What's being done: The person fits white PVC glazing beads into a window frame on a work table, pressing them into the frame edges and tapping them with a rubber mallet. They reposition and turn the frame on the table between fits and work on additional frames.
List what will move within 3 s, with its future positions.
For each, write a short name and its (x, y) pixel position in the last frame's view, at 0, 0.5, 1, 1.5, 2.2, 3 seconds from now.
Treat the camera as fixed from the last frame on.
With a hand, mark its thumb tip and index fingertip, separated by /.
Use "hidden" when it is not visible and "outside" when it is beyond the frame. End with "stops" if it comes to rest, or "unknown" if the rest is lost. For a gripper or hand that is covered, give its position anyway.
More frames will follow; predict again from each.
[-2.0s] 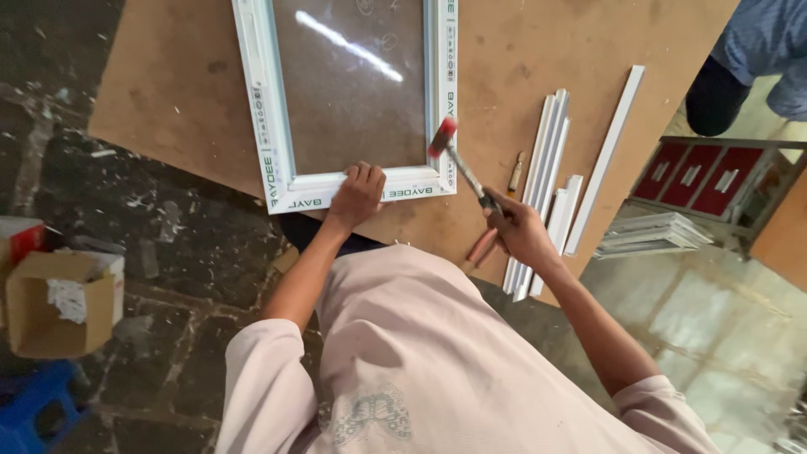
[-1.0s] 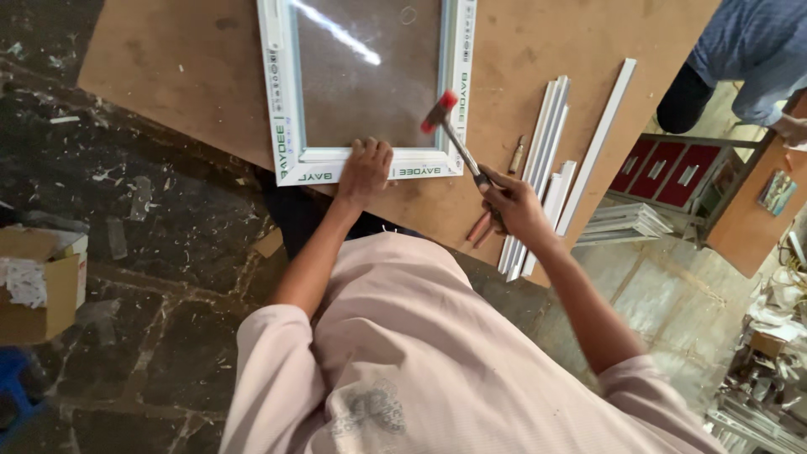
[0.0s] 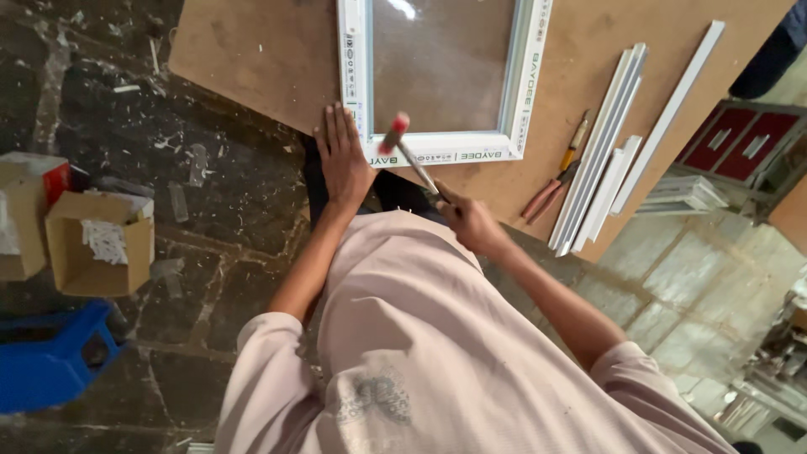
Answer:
white PVC window frame with glass: (441, 57) (434, 51) (420, 13) (392, 17) (446, 36) (474, 51)
red-tipped mallet: (416, 166) (512, 161) (569, 131) (599, 141) stops
long white PVC glazing bead: (667, 117) (667, 117) (667, 117) (667, 117) (666, 137) (448, 118)
left hand: (389, 148)/(343, 100) (379, 88)/(328, 46) (370, 57)/(331, 59) (361, 110)/(332, 130) (463, 135)/(460, 148) (407, 92)/(414, 78)
right hand: (437, 200)/(436, 173) (503, 203)/(507, 189) (549, 160)/(571, 142) (603, 184)/(619, 177) (633, 189)/(629, 198) (499, 147)/(522, 120)

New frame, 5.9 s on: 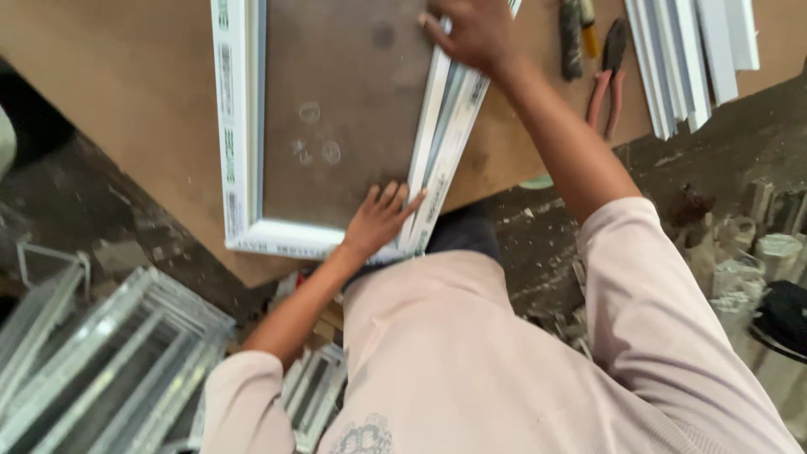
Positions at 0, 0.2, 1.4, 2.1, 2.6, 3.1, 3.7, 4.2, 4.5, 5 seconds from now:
white PVC window frame with glass: (343, 107) (348, 79) (338, 25) (332, 48) (349, 27) (353, 21) (347, 39) (357, 68) (354, 81) (306, 15)
long white PVC glazing bead: (430, 113) (431, 100) (417, 119) (411, 145) (441, 96) (446, 90) (428, 151) (445, 108) (446, 95) (401, 73)
left hand: (396, 212)/(423, 190) (397, 218)/(422, 191) (414, 190)/(396, 176) (398, 203)/(400, 197) (417, 175)/(423, 170) (427, 174)/(439, 169) (391, 194)/(413, 182) (445, 187)/(423, 138) (448, 164)/(428, 113) (383, 138)/(368, 86)
right hand: (416, 36)/(430, 32) (419, 52)/(429, 30) (444, 77)/(442, 59) (455, 87)/(444, 60) (441, 81)/(443, 73) (444, 83)/(448, 78) (442, 78)/(452, 80) (451, 49)/(466, 58) (450, 34)/(463, 42) (419, 15)/(430, 13)

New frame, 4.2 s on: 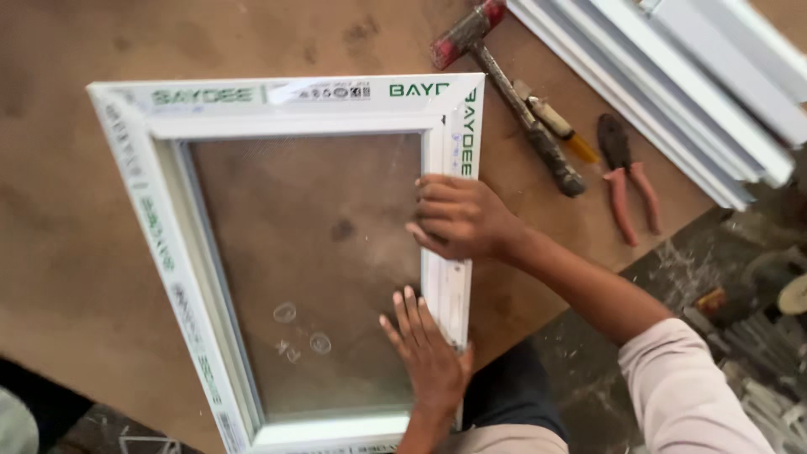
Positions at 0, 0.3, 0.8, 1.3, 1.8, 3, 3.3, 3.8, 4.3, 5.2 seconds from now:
white PVC window frame with glass: (315, 277) (320, 281) (254, 236) (257, 278) (255, 256) (222, 316) (237, 303) (241, 299) (239, 303) (257, 293)
red-tipped mallet: (509, 98) (509, 98) (509, 98) (509, 98) (483, 45) (341, 442) outside outside outside (294, 453)
long white PVC glazing bead: (435, 267) (431, 255) (374, 247) (359, 305) (354, 294) (328, 353) (334, 344) (338, 339) (339, 342) (349, 332)
left hand: (472, 338)/(424, 298) (464, 314)/(417, 278) (383, 307)/(344, 270) (360, 336)/(333, 327) (371, 321)/(325, 309) (311, 391)/(285, 387) (331, 367)/(309, 359) (325, 354)/(313, 352) (334, 358)/(314, 352) (371, 348)/(326, 335)
right hand: (412, 220)/(432, 224) (407, 202)/(425, 205) (368, 193)/(380, 186) (470, 217)/(472, 187) (485, 104)/(502, 64) (408, 450)/(393, 410) outside/(363, 433) outside/(327, 451) outside outside/(348, 409)

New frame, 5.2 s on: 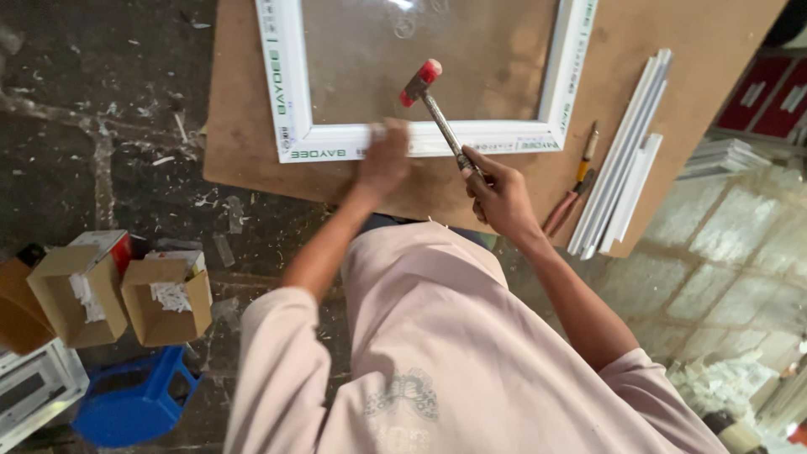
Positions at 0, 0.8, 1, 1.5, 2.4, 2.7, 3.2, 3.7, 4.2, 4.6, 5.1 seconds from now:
white PVC window frame with glass: (426, 48) (426, 52) (425, 50) (413, 52) (417, 59) (436, 53) (446, 48) (443, 50) stops
red-tipped mallet: (446, 131) (471, 85) (481, 146) (535, 140) (612, 156) (565, 203) (549, 198) (554, 194) (556, 192) (560, 195) (562, 196)
left hand: (421, 154)/(409, 118) (392, 154)/(387, 126) (390, 148)/(385, 123) (384, 144)/(379, 135) (396, 156)/(380, 133) (406, 162)/(380, 121) (361, 161)/(320, 134) (347, 154)/(320, 128) (426, 155)/(436, 115) (468, 161)/(468, 122) (355, 136)/(346, 131)
right hand: (467, 174)/(464, 150) (481, 161)/(488, 121) (510, 184)/(499, 168) (544, 191)/(541, 169) (593, 199)/(589, 184) (545, 217)/(541, 214) (523, 202)/(522, 212) (527, 194)/(525, 200) stops

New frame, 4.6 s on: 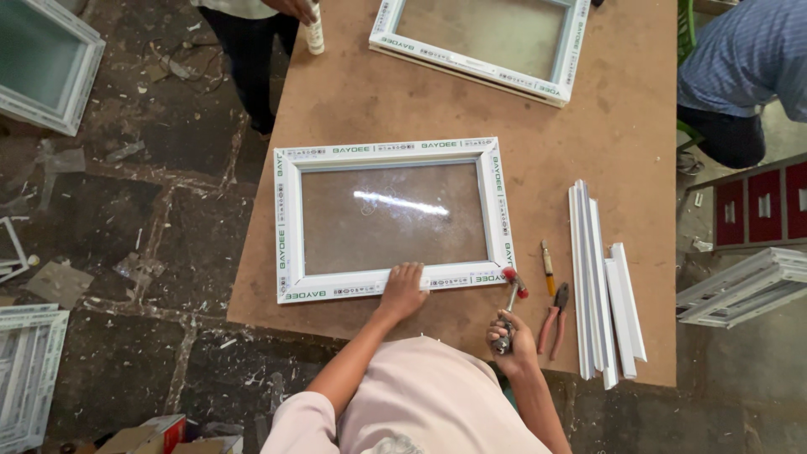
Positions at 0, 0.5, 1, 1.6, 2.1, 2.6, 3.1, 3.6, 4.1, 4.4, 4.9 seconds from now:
left hand: (431, 291)/(423, 260) (336, 283)/(331, 280) (341, 279)/(330, 279) (355, 277)/(349, 278) (397, 271)/(390, 271) (415, 268)/(409, 267) (414, 266)/(409, 266) (414, 266)/(411, 269) (412, 266)/(411, 269) (413, 265)/(410, 269) (420, 270)/(410, 266)
right hand: (505, 313)/(502, 315) (501, 311)/(502, 318) (499, 312)/(498, 319) (498, 309)/(497, 317) (498, 305)/(497, 309) (497, 300)/(498, 306) (495, 299)/(496, 306) (496, 302)/(498, 308) stops

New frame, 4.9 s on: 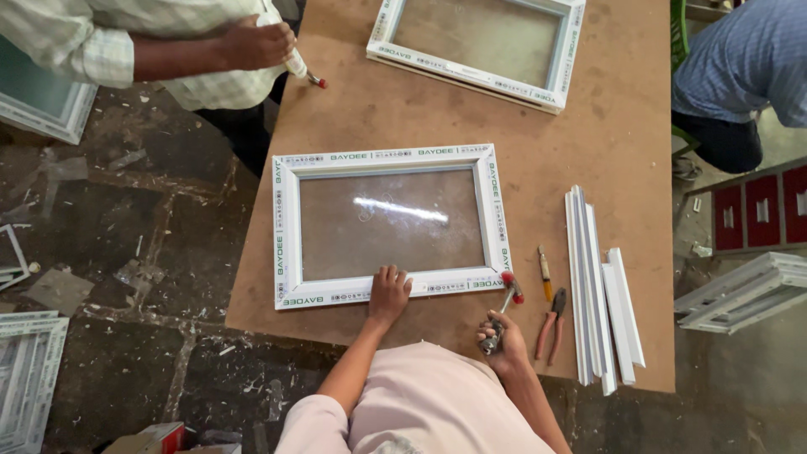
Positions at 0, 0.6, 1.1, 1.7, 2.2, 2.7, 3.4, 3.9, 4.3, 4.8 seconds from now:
left hand: (416, 276)/(406, 272) (347, 301)/(328, 282) (322, 314)/(297, 288) (336, 300)/(312, 278) (308, 307)/(284, 288) (253, 300)/(252, 291) (207, 302)/(262, 247) (207, 303)/(272, 249) (205, 306)/(267, 250) (202, 310)/(262, 260)
right hand: (493, 311)/(493, 316) (496, 329)/(494, 332) (492, 311)/(489, 315) (486, 304)/(486, 309) (490, 305)/(487, 308) (490, 302)/(487, 306) (487, 296)/(486, 301) (488, 301)/(485, 305) stops

